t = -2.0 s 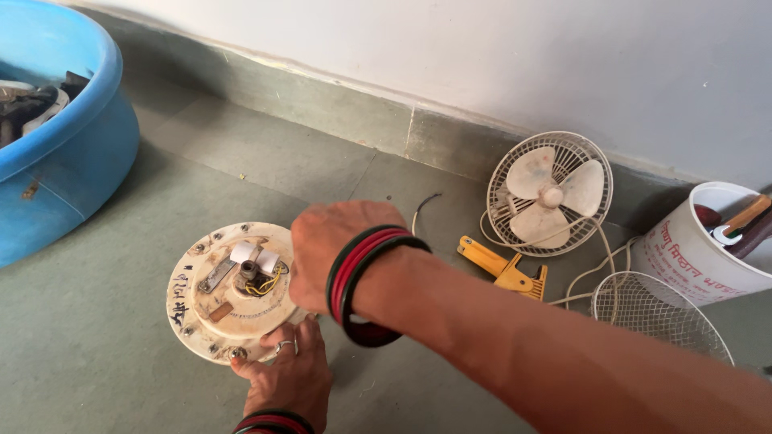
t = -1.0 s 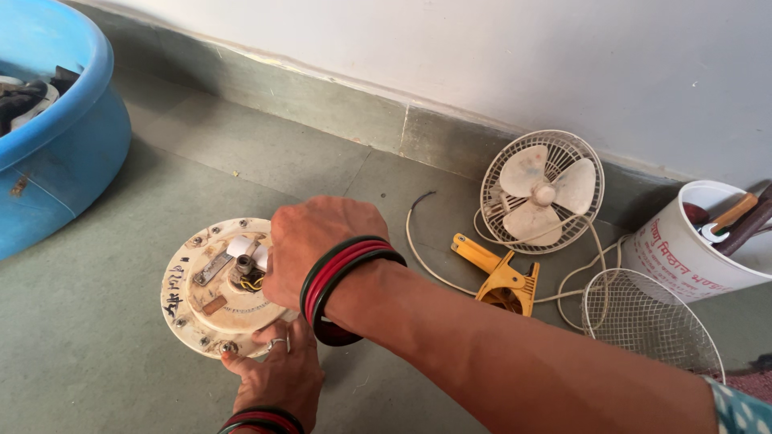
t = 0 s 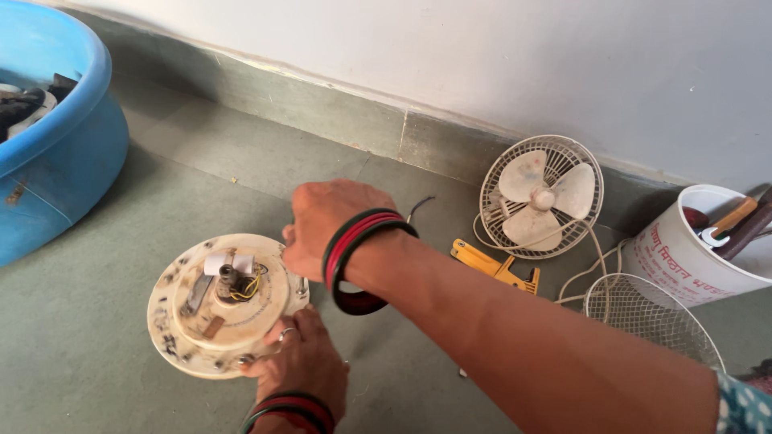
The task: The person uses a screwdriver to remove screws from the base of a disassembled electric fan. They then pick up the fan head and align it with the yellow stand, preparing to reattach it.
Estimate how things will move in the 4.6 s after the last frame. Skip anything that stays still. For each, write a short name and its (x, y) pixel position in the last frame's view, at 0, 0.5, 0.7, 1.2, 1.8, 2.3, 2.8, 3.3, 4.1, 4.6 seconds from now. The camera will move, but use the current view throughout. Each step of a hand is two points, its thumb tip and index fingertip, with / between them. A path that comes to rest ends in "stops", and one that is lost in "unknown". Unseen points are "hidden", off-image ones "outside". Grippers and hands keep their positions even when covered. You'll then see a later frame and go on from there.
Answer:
round cream fan motor housing: (226, 306) (229, 312) (230, 311) (227, 316) (218, 319) (219, 321) (218, 324) (222, 323) (224, 320) (218, 317)
green-handled screwdriver: hidden (315, 231) (306, 226) (295, 261) (299, 262) (301, 261) (304, 259) (304, 256) (299, 266) (311, 264)
left hand: (339, 373)/(300, 313) (305, 366)/(303, 328) (300, 379)/(244, 342) (306, 408)/(274, 352) (324, 385)/(298, 317) (320, 387)/(303, 355) (318, 381)/(299, 359) (320, 383)/(302, 360) (322, 385)/(302, 355) (338, 388)/(308, 345)
right hand: (292, 237)/(314, 233) (310, 235)/(327, 222) (294, 239)/(309, 223) (282, 261)/(296, 247) (287, 268)/(302, 249) (290, 268)/(302, 247) (294, 266)/(306, 245) (293, 264)/(307, 244) (299, 261)/(283, 229) (325, 264)/(319, 240)

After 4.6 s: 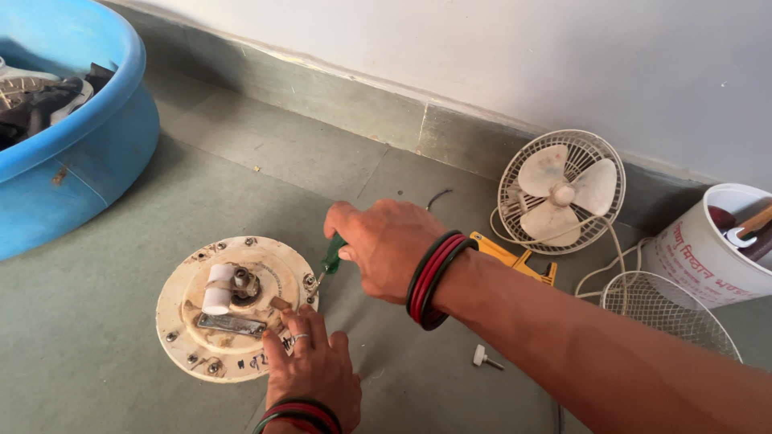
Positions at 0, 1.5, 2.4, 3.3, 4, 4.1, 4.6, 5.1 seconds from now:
round cream fan motor housing: (236, 309) (240, 321) (232, 335) (236, 335) (230, 335) (230, 336) (232, 328) (235, 324)
green-handled screwdriver: (330, 258) (304, 217) (302, 222) (294, 221) (296, 216) (289, 216) (266, 189) (315, 192)
left hand: (353, 383)/(323, 339) (290, 368)/(304, 314) (310, 343)/(304, 300) (311, 342)/(306, 299) (314, 332)/(306, 291) (314, 328)/(302, 294) (313, 334)/(306, 300) (313, 337)/(295, 311)
right hand: (344, 259)/(338, 234) (308, 229)/(318, 194) (305, 241)/(310, 202) (303, 240)/(305, 204) (299, 229)/(311, 196) (289, 226)/(303, 190) (272, 219)/(290, 184) (282, 224)/(301, 184)

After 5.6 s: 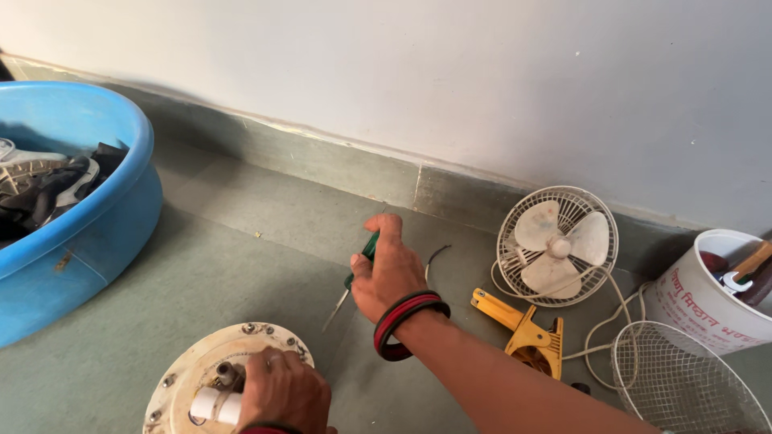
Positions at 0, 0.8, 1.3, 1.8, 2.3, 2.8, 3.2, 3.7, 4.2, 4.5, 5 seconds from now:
round cream fan motor housing: (227, 397) (225, 399) (230, 400) (219, 396) (282, 354) stops
green-handled screwdriver: (359, 264) (342, 293) (307, 292) (380, 354) (416, 343) (452, 333) stops
white fan head with cord: (557, 246) (557, 246) (557, 246) (557, 246) (557, 246) (557, 246) (557, 246) (562, 254) (494, 217) (412, 240) (411, 266)
left hand: (316, 423)/(291, 391) (283, 396)/(276, 362) (308, 430)/(261, 342) (305, 372)/(293, 347) (432, 360)/(431, 333) (533, 361)/(508, 329) (505, 307)/(486, 290) (508, 281)/(487, 275) (442, 268)/(439, 269) (396, 287)/(396, 295) (391, 356)/(376, 343)
right hand: (356, 257)/(374, 230) (338, 272)/(349, 241) (302, 289)/(311, 257) (375, 315)/(396, 296) (463, 309)/(464, 293) (561, 321)/(560, 306) (561, 316)/(572, 302) (553, 287)/(580, 288) (501, 249)/(505, 238) (473, 274)/(473, 275) (490, 365)/(482, 312)

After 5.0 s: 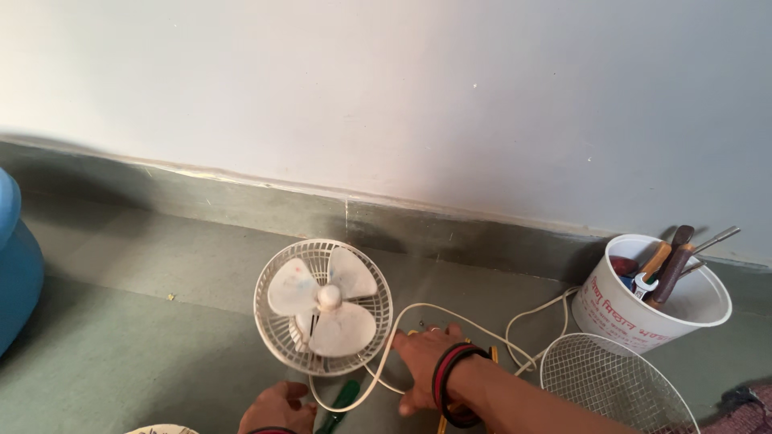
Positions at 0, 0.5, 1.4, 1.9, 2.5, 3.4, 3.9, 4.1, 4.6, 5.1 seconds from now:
white fan head with cord: (323, 306) (319, 293) (320, 304) (320, 304) (320, 304) (320, 304) (320, 304) (320, 304) (312, 299) (307, 297)
yellow clamp stand: (464, 392) (464, 392) (440, 352) (447, 358) (384, 414) (337, 425) (375, 414) (384, 403) (394, 396) (385, 396)
left hand: (314, 404)/(300, 390) (315, 356)/(305, 323) (340, 366)/(324, 353) (387, 384)/(375, 377) (369, 357)/(370, 367) (334, 364)/(326, 393) (348, 390)/(356, 397) (326, 375)/(322, 375) (305, 315)/(309, 335) (300, 306)/(306, 324)
right hand: (403, 412)/(398, 349) (406, 376)/(419, 375) (414, 406)/(436, 350) (423, 401)/(478, 356) outside/(402, 419) (401, 362)/(395, 376) (367, 430)/(363, 400) outside/(386, 398) (381, 422)/(392, 389) (397, 383)/(382, 377)

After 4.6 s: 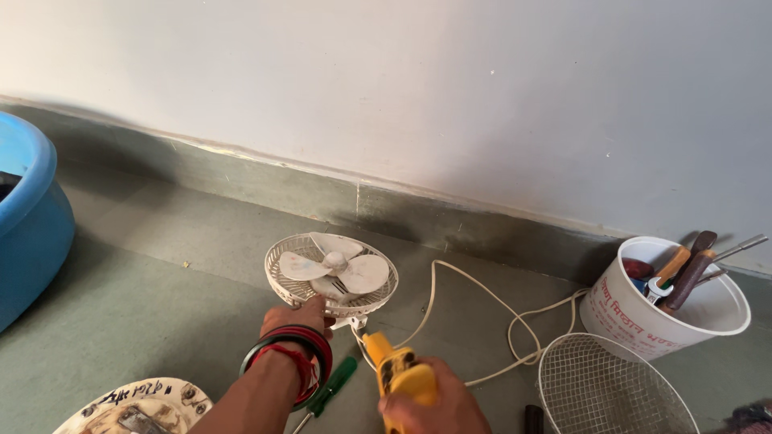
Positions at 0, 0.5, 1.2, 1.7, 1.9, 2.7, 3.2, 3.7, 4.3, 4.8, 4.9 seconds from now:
white fan head with cord: (330, 275) (326, 272) (293, 267) (282, 254) (282, 256) (292, 274) (290, 286) (279, 287) (296, 273) stops
yellow clamp stand: (402, 377) (394, 377) (379, 350) (374, 333) (377, 329) (358, 221) (326, 201) (284, 213) (309, 205) (314, 200) (317, 202)
left hand: (320, 294)/(323, 315) (316, 286)/(321, 303) (294, 294)/(263, 308) (322, 315)/(321, 249) (318, 284)/(316, 271) (270, 258)/(271, 258) (250, 273)/(249, 271) (247, 266)/(250, 233) (311, 280)/(290, 255) (320, 280)/(303, 257) (318, 279)/(302, 257)
right hand: (388, 400)/(400, 372) (406, 364)/(391, 359) (365, 357)/(372, 327) (355, 347)/(373, 308) (365, 315)/(388, 305) (301, 184)/(338, 171) (257, 174)/(292, 165) (219, 190)/(240, 156) (247, 194)/(260, 152) (252, 191)/(268, 154) (253, 194)/(271, 153)

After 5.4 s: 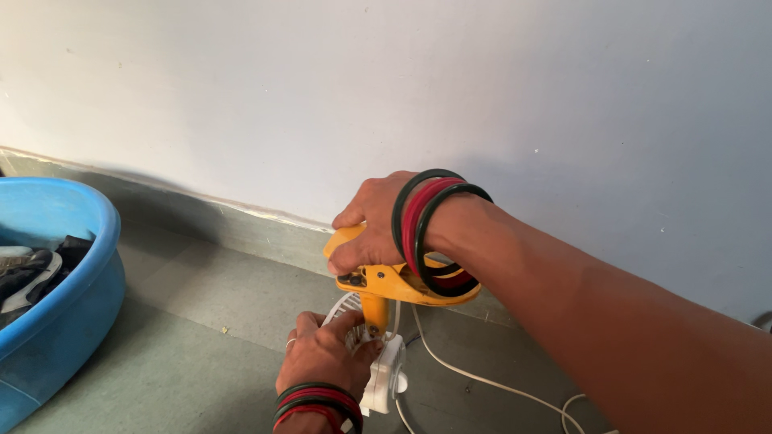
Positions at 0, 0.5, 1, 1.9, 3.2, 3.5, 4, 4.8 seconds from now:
white fan head with cord: (372, 364) (364, 365) (366, 366) (334, 368) (351, 370) (353, 368) (354, 364) (333, 369)
yellow clamp stand: (388, 277) (379, 281) (386, 273) (380, 283) (377, 288) (378, 288) (388, 291) (345, 281)
left hand: (375, 348)/(359, 322) (366, 346)/(348, 319) (367, 346)/(350, 315) (352, 355)/(329, 325) (379, 349)/(346, 329) (379, 349)/(349, 324) (389, 338)/(359, 312) (338, 343)/(321, 302)
right hand: (336, 275)/(343, 233) (329, 274)/(340, 231) (335, 264)/(347, 247) (325, 253)/(356, 246) (327, 265)/(357, 245) (329, 262)/(360, 246) (336, 248)/(386, 239) (344, 192)/(361, 255)

